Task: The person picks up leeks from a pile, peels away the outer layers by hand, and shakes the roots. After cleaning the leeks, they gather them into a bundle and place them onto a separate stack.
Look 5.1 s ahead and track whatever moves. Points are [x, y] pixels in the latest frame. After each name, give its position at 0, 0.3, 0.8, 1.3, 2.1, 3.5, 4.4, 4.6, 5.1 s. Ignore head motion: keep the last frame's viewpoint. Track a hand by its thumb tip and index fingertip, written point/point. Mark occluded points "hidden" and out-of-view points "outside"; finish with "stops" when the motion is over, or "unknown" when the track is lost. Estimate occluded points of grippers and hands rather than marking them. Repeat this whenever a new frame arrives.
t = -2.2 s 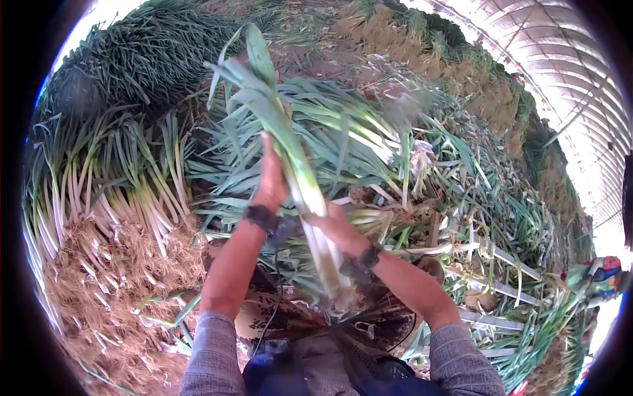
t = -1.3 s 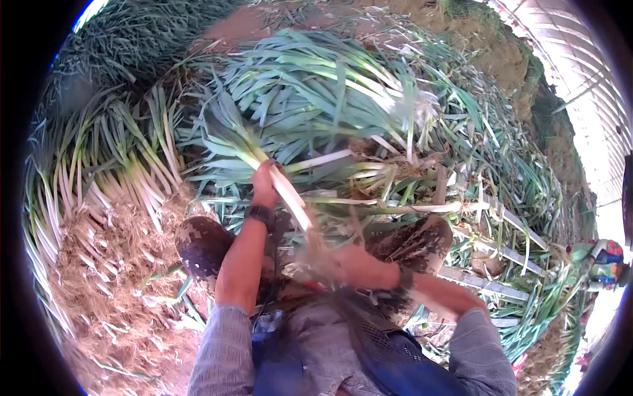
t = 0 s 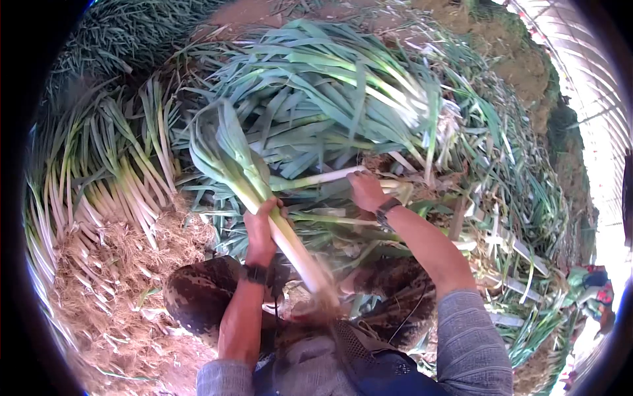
bunch of leeks: [265, 210] [248, 200] [238, 223] [274, 218] [250, 212] [267, 223] [269, 214] [264, 219] [291, 239]
single leek: [307, 181] [292, 184] [352, 195] [258, 213] hidden hidden hidden hidden hidden
single leek: [361, 222] [361, 222] [361, 222] [361, 222] [361, 222] [284, 193] hidden hidden hidden
left hand: [271, 197]/[275, 200] [258, 193]/[260, 196] [240, 209]/[243, 212] [269, 202]/[283, 207] [257, 199]/[258, 205] [267, 212]/[278, 211] [275, 203]/[279, 208] [265, 209]/[270, 211] [304, 247]/[305, 239]
right hand: [354, 187]/[351, 180] [343, 181]/[340, 171] [426, 208]/[428, 192] [314, 258]/[317, 226] [482, 272]/[487, 249] [316, 242]/[313, 224] [369, 299]/[364, 283] [330, 317]/[327, 312] [357, 243]/[343, 224]

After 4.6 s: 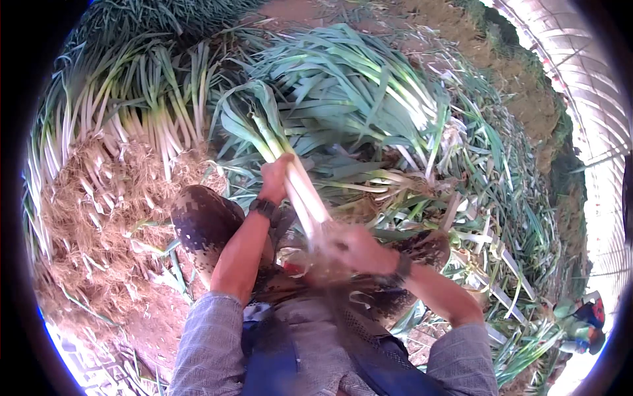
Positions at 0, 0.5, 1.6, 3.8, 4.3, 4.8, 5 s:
bunch of leeks: [285, 162] [313, 160] hidden hidden hidden hidden hidden
bunch of leeks: hidden hidden hidden [365, 188] [367, 188] [366, 211] [364, 217]
left hand: [289, 152]/[291, 159] [323, 166]/[323, 167] [116, 147]/[78, 112] [287, 98]/[294, 112] [300, 102]/[310, 116] [332, 111]/[334, 125] [328, 116]/[331, 127]
right hand: [329, 246]/[327, 243] [365, 174]/[354, 167] [62, 138]/[75, 60] [396, 186]/[393, 176] [393, 187]/[391, 176] [392, 205]/[390, 201] [394, 209]/[391, 203]

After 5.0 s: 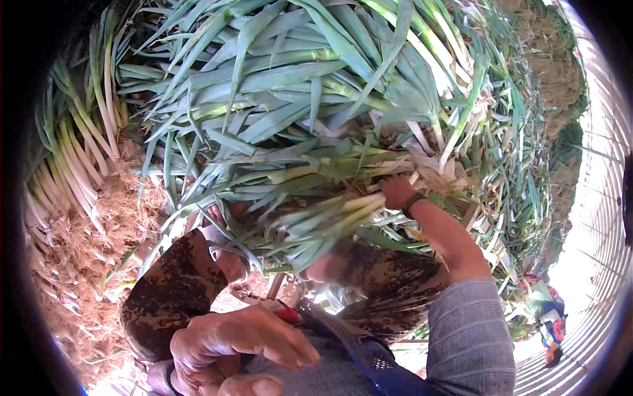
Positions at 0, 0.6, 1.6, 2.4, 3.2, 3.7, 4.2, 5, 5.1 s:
bunch of leeks: [351, 206] [345, 213] [350, 197] [327, 299] [174, 216] [125, 148] [115, 281] [181, 283] [179, 286]
single leek: hidden hidden hidden hidden hidden hidden [370, 177] [430, 189] [480, 163]
left hand: [272, 386]/[282, 357] [318, 369]/[319, 341] [341, 352]/[338, 344] [354, 358]/[381, 309] [171, 196]/[197, 181] [120, 101]/[140, 96] [123, 301]/[115, 196] [216, 306]/[213, 217] [209, 311]/[213, 225]
right hand: [390, 198]/[386, 186] [383, 200]/[382, 189] [413, 223]/[422, 210] [418, 317]/[413, 303] [314, 364]/[318, 339] [486, 305]/[501, 286] [429, 213]/[427, 204] [455, 198]/[457, 188] [514, 203]/[520, 184]

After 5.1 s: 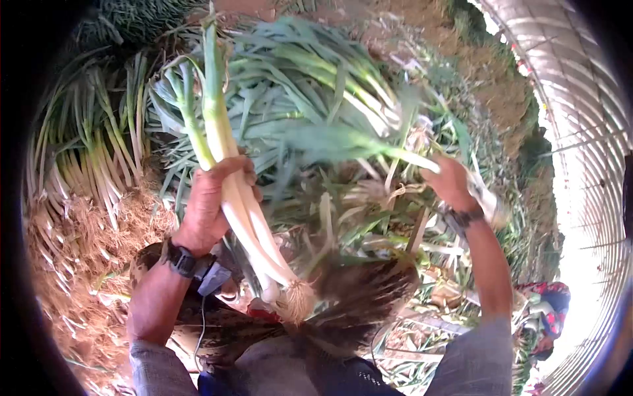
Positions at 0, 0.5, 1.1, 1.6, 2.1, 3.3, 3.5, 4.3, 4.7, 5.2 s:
bunch of leeks: [224, 166] [240, 166] [189, 123] [196, 136] [231, 148] [238, 144] [228, 147] [231, 159] [243, 168] [208, 179]
single leek: [391, 151] [253, 172] hidden hidden hidden hidden hidden hidden hidden hidden
pair of leeks: hidden hidden hidden hidden hidden [396, 154] [379, 147] [355, 158] [386, 146] [391, 292]
left hand: [241, 159]/[245, 149] [269, 160]/[270, 165] [201, 114]/[197, 105] [212, 119]/[214, 121] [244, 146]/[242, 142] [238, 121]/[244, 117] [231, 127]/[238, 133] [242, 144]/[241, 154] [255, 150]/[257, 155] [214, 163]/[222, 165]
right hand: [425, 168]/[428, 157] [273, 200]/[272, 184] [354, 332]/[354, 326] [391, 199]/[391, 194] [369, 157]/[369, 162] [365, 312]/[360, 305] [391, 185]/[397, 168] [355, 176]/[365, 171] [381, 173]/[379, 173] [410, 310]/[404, 303]

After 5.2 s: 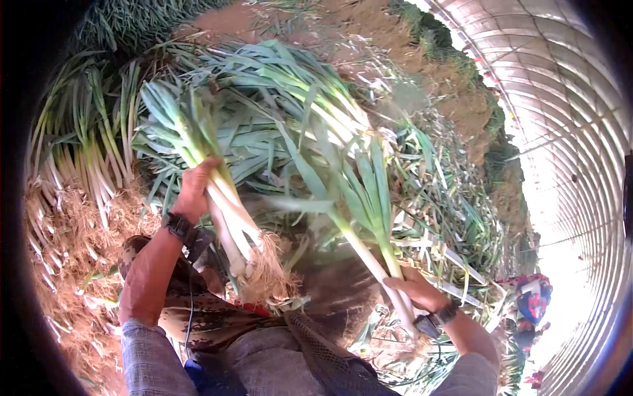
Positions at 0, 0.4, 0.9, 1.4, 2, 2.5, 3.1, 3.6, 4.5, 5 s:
bunch of leeks: [208, 170] [211, 174] [232, 207] [230, 209] [206, 187] [206, 190] [266, 194] [305, 262] hidden hidden
pair of leeks: [368, 246] [461, 286] [317, 179] [232, 216] hidden hidden hidden hidden hidden hidden
left hand: [215, 156]/[219, 160] [216, 155]/[220, 158] [234, 188]/[239, 189] [223, 191]/[241, 192] [210, 179]/[204, 165] [199, 170]/[207, 167] [278, 189]/[275, 182] [314, 304]/[281, 268] unknown
right hand: [387, 278]/[381, 277] [463, 303]/[459, 293] [326, 216]/[312, 198] [251, 236]/[249, 214] [377, 297]/[368, 294] [307, 339]/[309, 340] [304, 210]/[294, 189] [341, 238]/[316, 220] [150, 200]/[151, 166] [214, 234]/[209, 216]

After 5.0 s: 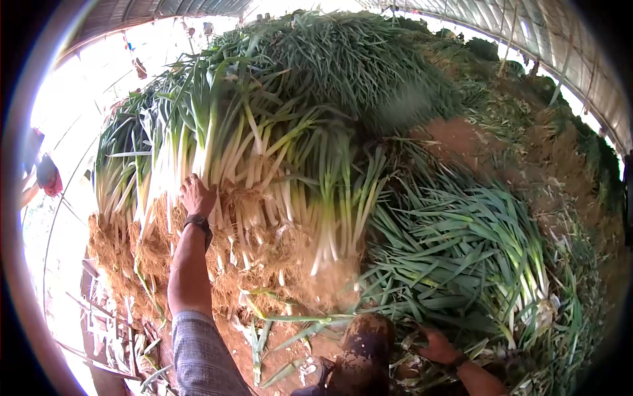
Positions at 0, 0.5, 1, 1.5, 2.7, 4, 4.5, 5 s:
bunch of leeks: [203, 163] [221, 159] [215, 157] [217, 156] hidden hidden hidden hidden
single leek: hidden hidden hidden hidden hidden [474, 318] [431, 332] [419, 315]
single leek: hidden hidden hidden hidden hidden [512, 343] [444, 316] [423, 320]
left hand: [213, 185]/[191, 171] [235, 179]/[214, 163] [224, 172]/[216, 153] [228, 175]/[213, 157] [473, 318]/[471, 320] [483, 316]/[484, 325] [437, 309]/[446, 316] [434, 306]/[432, 309]
right hand: [412, 344]/[415, 328] [430, 367]/[431, 360] [409, 359]/[408, 358] [423, 370]/[427, 366] [503, 329]/[515, 317] [504, 349]/[501, 350] [447, 349]/[441, 350] [433, 390]/[440, 383]

